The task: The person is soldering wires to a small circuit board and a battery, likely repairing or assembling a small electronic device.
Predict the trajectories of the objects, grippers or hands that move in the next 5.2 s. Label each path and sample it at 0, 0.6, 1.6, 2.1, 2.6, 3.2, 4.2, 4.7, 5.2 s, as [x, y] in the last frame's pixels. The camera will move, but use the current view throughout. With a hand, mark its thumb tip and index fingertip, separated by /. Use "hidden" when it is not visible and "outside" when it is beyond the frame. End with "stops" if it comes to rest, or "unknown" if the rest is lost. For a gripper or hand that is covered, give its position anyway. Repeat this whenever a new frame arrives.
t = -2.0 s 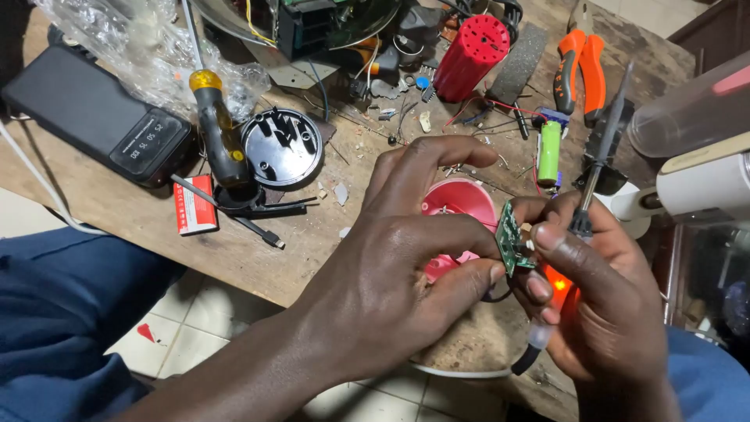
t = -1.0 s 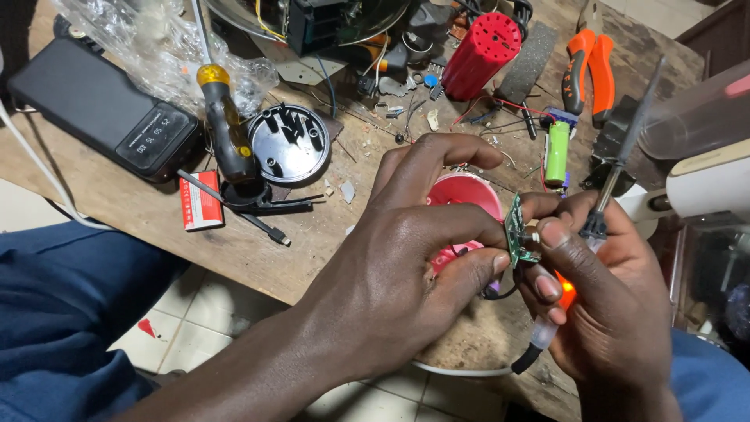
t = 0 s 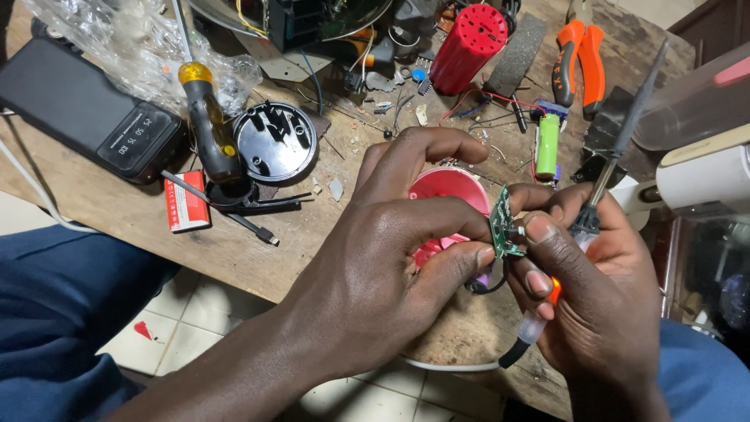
soldering iron: [586, 219] [584, 220] [581, 222] [584, 223] [584, 219] [561, 229] [574, 237] [564, 233] [536, 234]
small green circuit board: [503, 226] [503, 226] [499, 224] [499, 226] [483, 196] [473, 180] [482, 187] [480, 185] [466, 170]
pink round motor housing: [450, 211] [448, 213] [447, 212] [448, 213] [425, 202] [415, 191] [424, 199] [423, 199] [417, 194]
purple cylindrical battery: [482, 279] [479, 280] [477, 278] [476, 279] [477, 252] [476, 240] hidden hidden hidden
left hand: [482, 247]/[487, 260] [483, 248]/[484, 256] [476, 246]/[481, 251] [473, 248]/[477, 256] [471, 220]/[472, 221] [466, 210]/[462, 211] [471, 214]/[476, 211] [468, 213]/[474, 209] [461, 200]/[462, 192]
right hand: [533, 223]/[555, 229] [533, 223]/[553, 229] [533, 220]/[551, 229] [529, 223]/[551, 228] [535, 219]/[550, 225] [493, 234]/[525, 231] [611, 199]/[547, 235] [604, 199]/[529, 213] [555, 201]/[539, 150]

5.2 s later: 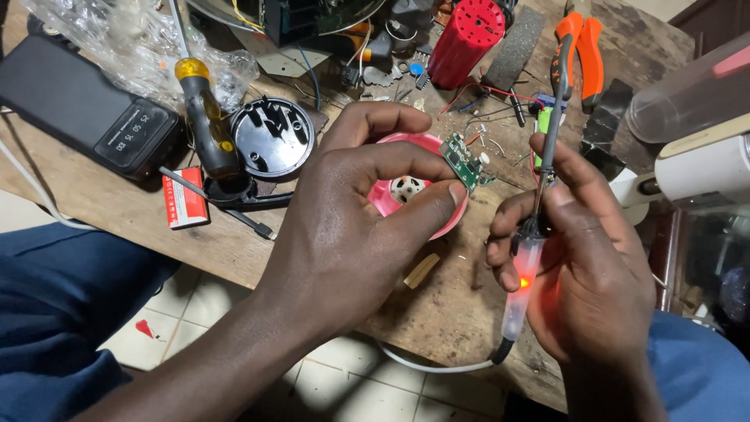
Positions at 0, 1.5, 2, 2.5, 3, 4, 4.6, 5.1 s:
soldering iron: [533, 226] [548, 224] [607, 183] [570, 187] [543, 194] [565, 218] [531, 257] [529, 251]
small green circuit board: [462, 162] [467, 163] [467, 159] [462, 162] [468, 161] [464, 163] [411, 119] [426, 123]
pink round motor housing: [414, 186] [418, 188] [419, 186] [416, 188] [415, 186] [431, 205] [406, 181] [414, 182]
left hand: [457, 191]/[458, 183] [456, 191]/[462, 188] [457, 186]/[460, 180] [455, 191]/[458, 188] [452, 190]/[460, 186] [429, 157]/[457, 139] [400, 126]/[408, 115] [422, 128]/[409, 130]
right hand: [552, 192]/[536, 142] [544, 192]/[536, 198] [630, 206]/[533, 159] [587, 204]/[549, 215] [536, 206]/[528, 207] [562, 232]/[516, 224] [518, 277]/[486, 257] [519, 267]/[485, 257]

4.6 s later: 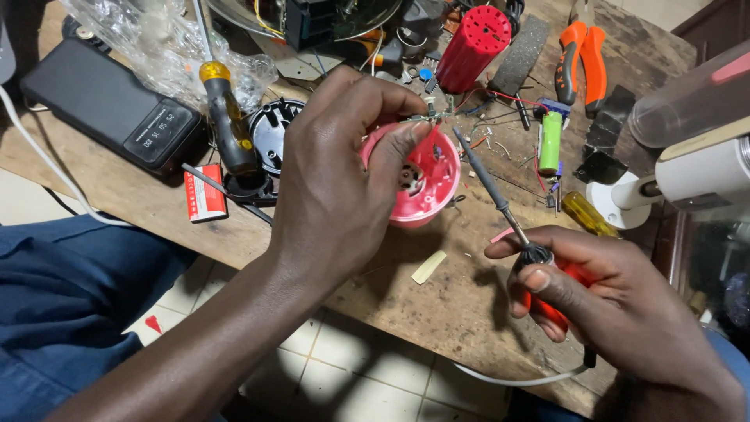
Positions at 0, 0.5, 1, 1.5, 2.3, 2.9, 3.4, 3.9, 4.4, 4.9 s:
soldering iron: [533, 253] [531, 248] [542, 246] [537, 248] [525, 246] [526, 246] [525, 245] [516, 247] stops
small green circuit board: [422, 118] [436, 121] [444, 125] [440, 123] [435, 113] [435, 110] [435, 108] [433, 103] [434, 107] [432, 110]
pink round motor housing: [416, 176] [424, 177] [440, 180] [441, 168] stops
left hand: [411, 124]/[419, 115] [432, 127]/[421, 128] [452, 150]/[446, 130] [446, 151]/[445, 146] [441, 150]/[433, 145] [438, 148]/[433, 140] [438, 145]/[436, 137] [434, 142]/[427, 141] [435, 138]/[431, 124] [438, 138]/[432, 116]
right hand: [521, 272]/[490, 253] [522, 262]/[489, 253] [529, 260]/[497, 249] [518, 264]/[494, 245] [500, 264]/[483, 251] [499, 264]/[485, 253] [498, 272]/[493, 241] [490, 267]/[472, 253] [485, 265]/[478, 245] [489, 266]/[478, 250]

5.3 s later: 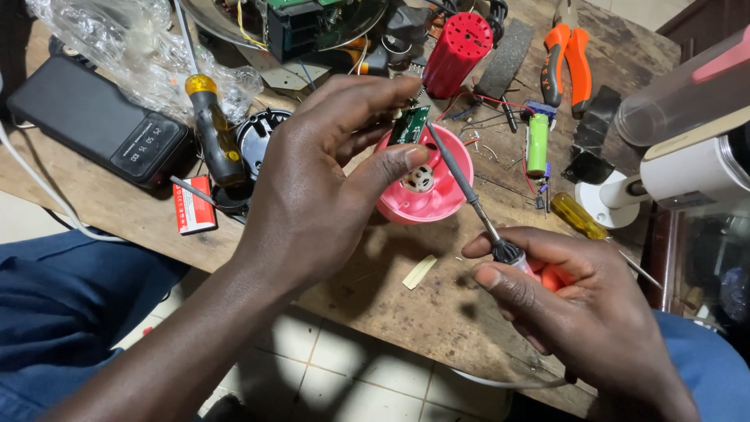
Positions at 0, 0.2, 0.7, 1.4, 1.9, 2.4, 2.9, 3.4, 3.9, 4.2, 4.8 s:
soldering iron: [505, 251] [502, 253] [494, 252] [504, 253] [507, 250] [507, 252] [506, 258] [508, 259] [509, 259] [515, 258] [536, 224]
small green circuit board: [409, 125] [408, 126] [403, 126] [409, 123] [412, 124] [410, 126] [406, 132] [406, 135] [405, 137] [408, 136] [410, 152]
left hand: [425, 154]/[417, 78] [424, 154]/[418, 86] [419, 157]/[419, 94] [422, 148]/[429, 96] [427, 151]/[431, 101] [426, 153]/[431, 101] [430, 161]/[426, 105] [431, 163]/[427, 110] [432, 164]/[430, 114] [429, 159]/[432, 111] [409, 179]/[436, 144]
right hand: [478, 271]/[465, 260] [473, 274]/[463, 268] [461, 276]/[466, 241] [473, 278]/[466, 262] [476, 272]/[469, 258] [478, 276]/[470, 260] [479, 280]/[463, 272] [481, 281]/[467, 278] [490, 282]/[467, 278] [496, 284]/[475, 273] [510, 241]/[495, 240]

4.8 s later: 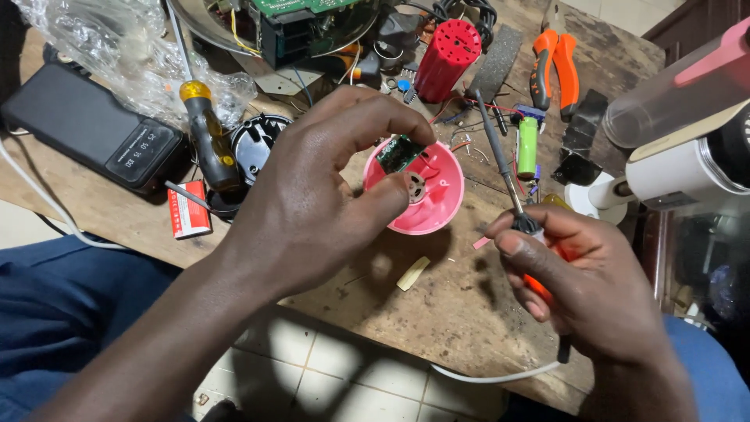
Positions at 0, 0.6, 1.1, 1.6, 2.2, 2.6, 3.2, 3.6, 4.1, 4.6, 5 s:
soldering iron: [525, 224] [500, 219] [497, 210] [540, 207] [582, 197] [536, 199] [507, 224] [485, 240] [481, 238] [488, 234] [489, 230]
small green circuit board: [400, 154] [411, 175] [421, 212] [416, 207] [443, 187] [428, 162] [370, 118] [370, 113] [379, 121] [387, 138] [393, 129]
pink round motor housing: [417, 188] [398, 214] [398, 233] [391, 218] [409, 221] [407, 211] [386, 197] stops
purple cylindrical battery: hidden hidden hidden [480, 224] [504, 223] [472, 229] [437, 159] [437, 159] [437, 159] [434, 132] [425, 128]
left hand: [399, 180]/[425, 146] [378, 190]/[444, 164] [386, 212]/[474, 190] [454, 229]/[460, 177] [449, 207]/[453, 164] [433, 173]/[444, 135] [372, 129]/[370, 110] [370, 125]/[371, 99] [385, 135]/[383, 115] [405, 145]/[403, 127] [403, 145]/[394, 93]
right hand: [500, 240]/[486, 240] [472, 229]/[466, 228] [455, 225]/[469, 212] [486, 207]/[499, 186] [536, 192]/[540, 198] [493, 202]/[499, 194] [486, 241]/[464, 226] [470, 254]/[450, 254] [468, 247]/[449, 266] [471, 247]/[461, 260] [469, 246]/[464, 260]

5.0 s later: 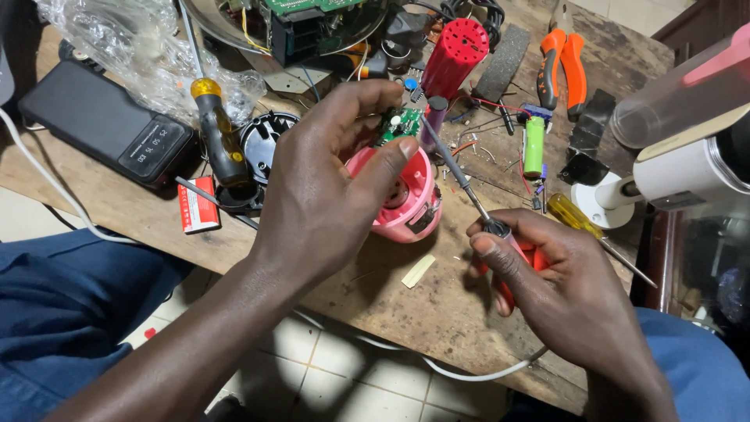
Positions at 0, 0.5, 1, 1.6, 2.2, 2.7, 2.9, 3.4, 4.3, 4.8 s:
soldering iron: [495, 227] [495, 228] [492, 226] [490, 226] [484, 229] [478, 231] stops
small green circuit board: [401, 125] [403, 122] [406, 117] [404, 121] [400, 122] [397, 120] [396, 120] [395, 118] [396, 113] [390, 113]
left hand: [411, 142]/[403, 90] [403, 138]/[406, 91] [402, 132]/[415, 106] [408, 140]/[416, 106] [406, 141]/[415, 104] [402, 141]/[413, 106] [398, 140]/[412, 106] [399, 137]/[413, 105] [383, 117]/[411, 101] [378, 110]/[408, 104]
right hand: [475, 244]/[470, 258] [474, 239]/[470, 260] [477, 237]/[466, 249] [466, 238]/[466, 248] [458, 245]/[458, 238] [460, 242]/[445, 249] [458, 241]/[447, 254] [458, 244]/[445, 253] [451, 244]/[453, 237] [451, 246]/[453, 239]

